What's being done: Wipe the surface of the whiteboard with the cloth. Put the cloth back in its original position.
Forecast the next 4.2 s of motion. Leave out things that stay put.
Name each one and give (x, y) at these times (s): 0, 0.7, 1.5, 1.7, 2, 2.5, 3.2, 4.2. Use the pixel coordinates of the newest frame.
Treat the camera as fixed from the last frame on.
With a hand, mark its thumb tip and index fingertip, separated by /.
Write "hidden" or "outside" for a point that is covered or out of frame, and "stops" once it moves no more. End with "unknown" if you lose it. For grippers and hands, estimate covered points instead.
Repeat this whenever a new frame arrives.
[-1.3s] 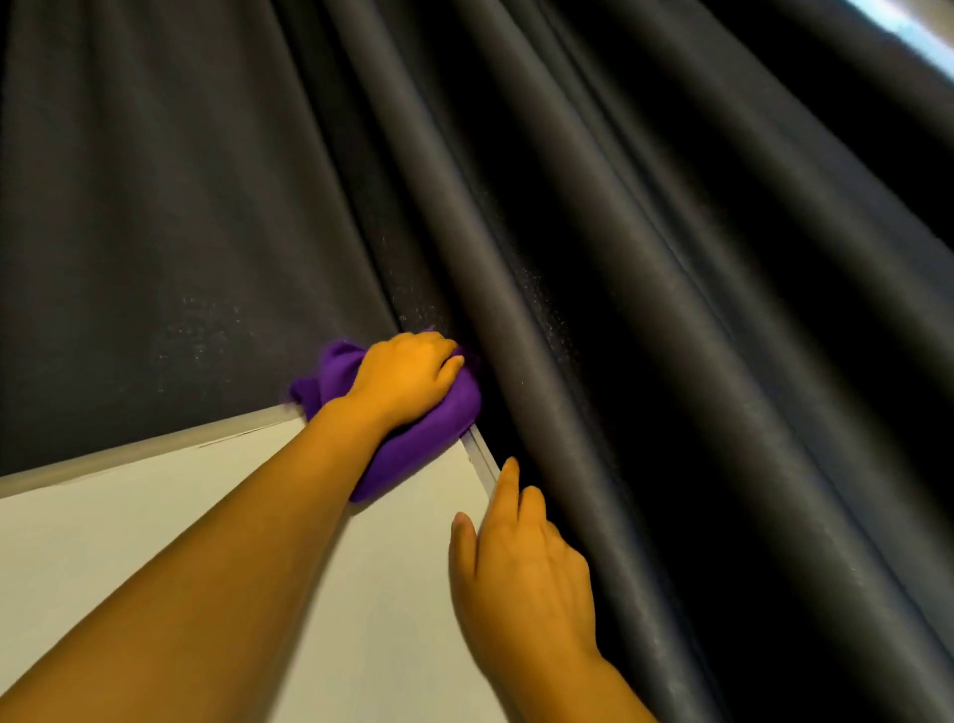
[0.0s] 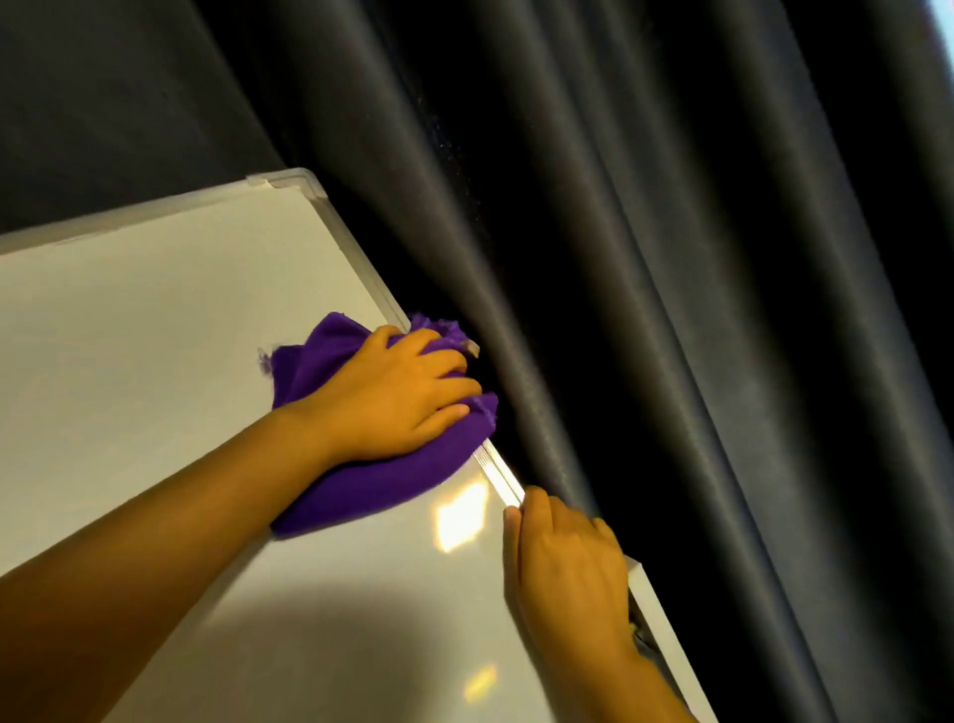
purple cloth: (383, 425) (362, 384) (323, 373) (323, 376) (334, 388) (351, 440) outside outside
left hand: (463, 405)/(472, 385) (443, 351)/(445, 342) (366, 342)/(387, 274) (322, 381)/(337, 301) (298, 418)/(305, 339) (299, 436)/(317, 414) outside outside
right hand: (496, 531)/(519, 524) (488, 542)/(531, 470) (334, 408)/(377, 328) (339, 416)/(375, 325) (347, 432)/(364, 338) (391, 439)/(394, 412) unknown

